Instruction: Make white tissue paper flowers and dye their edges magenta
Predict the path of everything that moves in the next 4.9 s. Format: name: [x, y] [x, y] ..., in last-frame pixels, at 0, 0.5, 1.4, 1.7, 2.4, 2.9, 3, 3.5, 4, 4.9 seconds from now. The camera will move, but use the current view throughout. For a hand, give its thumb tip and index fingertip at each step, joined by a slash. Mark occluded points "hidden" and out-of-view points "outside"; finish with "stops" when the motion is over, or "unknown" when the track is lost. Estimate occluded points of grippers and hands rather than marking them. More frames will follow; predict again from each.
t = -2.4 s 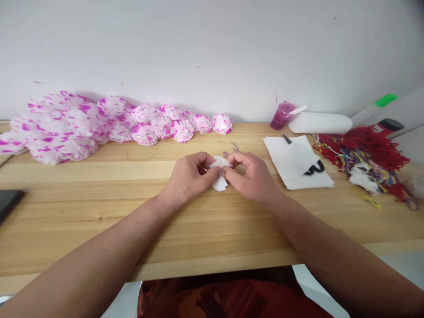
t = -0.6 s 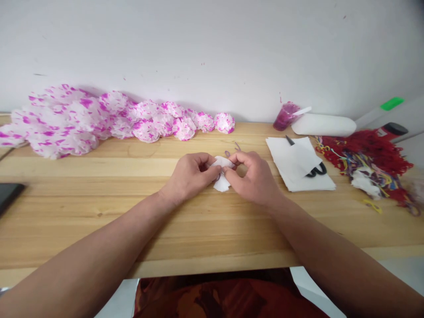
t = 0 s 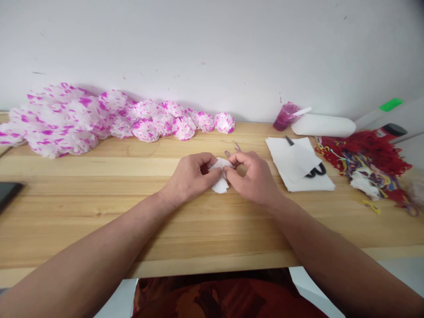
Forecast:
right hand: [228, 169]/[230, 173] [228, 168]/[229, 172] [229, 167]/[229, 169] [229, 166]/[228, 167] [229, 165]/[226, 162] [230, 163]/[228, 166] [230, 162]/[228, 166] [232, 164]/[230, 170] [233, 161]/[231, 156] [230, 164]/[229, 169]

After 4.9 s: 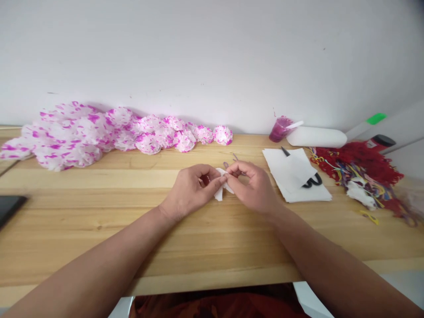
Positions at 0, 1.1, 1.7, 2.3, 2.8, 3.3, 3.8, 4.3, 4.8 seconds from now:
white tissue paper flower with purple yarn tie: [222, 184] [220, 189] [224, 194] [222, 185] [219, 182] [219, 183] [219, 184] [220, 186] [220, 190]
left hand: [225, 179]/[219, 185] [216, 177]/[224, 178] [229, 188]/[228, 185] [216, 177]/[218, 176] [214, 175]/[220, 175] [212, 176]/[218, 177] [216, 176]/[219, 177] [218, 176]/[218, 178] [220, 178]/[217, 182]

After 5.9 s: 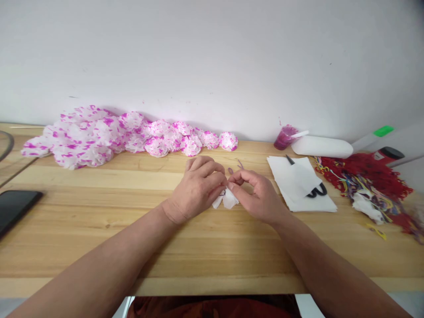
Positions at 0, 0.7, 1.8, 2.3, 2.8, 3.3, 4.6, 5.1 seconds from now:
white tissue paper flower with purple yarn tie: [227, 197] [228, 193] [230, 197] [228, 199] [234, 201] [221, 186] [224, 181] [225, 187]
left hand: [226, 185]/[225, 185] [222, 184]/[224, 183] [225, 182]/[226, 186] [229, 186]/[229, 188] [230, 191]/[229, 194] [217, 179]/[218, 181] [222, 169]/[217, 178] [226, 177]/[220, 185]

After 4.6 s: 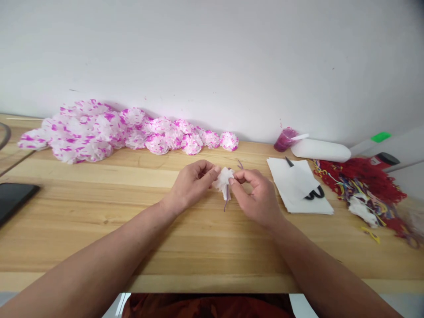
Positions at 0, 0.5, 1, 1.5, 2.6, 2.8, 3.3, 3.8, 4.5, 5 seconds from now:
left hand: [223, 168]/[217, 177] [226, 176]/[220, 184] [226, 183]/[223, 183] [220, 186]/[225, 186] [224, 186]/[214, 189] [225, 186]/[218, 189] [226, 185]/[220, 185] [225, 186]/[216, 189] [226, 183]/[219, 187] [225, 182]/[220, 187]
right hand: [234, 180]/[232, 184] [232, 182]/[233, 186] [231, 179]/[234, 186] [230, 177]/[236, 186] [229, 180]/[234, 189] [228, 182]/[230, 187] [228, 185]/[231, 189] [228, 185]/[230, 190] [228, 187]/[229, 191] [228, 183]/[229, 190]

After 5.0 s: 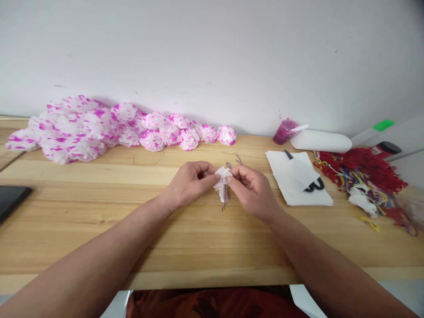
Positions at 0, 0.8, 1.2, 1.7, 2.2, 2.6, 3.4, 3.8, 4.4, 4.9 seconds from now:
white tissue paper flower with purple yarn tie: [223, 181] [223, 182] [223, 182] [223, 182] [222, 179] [222, 179] [222, 182] [221, 182] [224, 172] [225, 176]

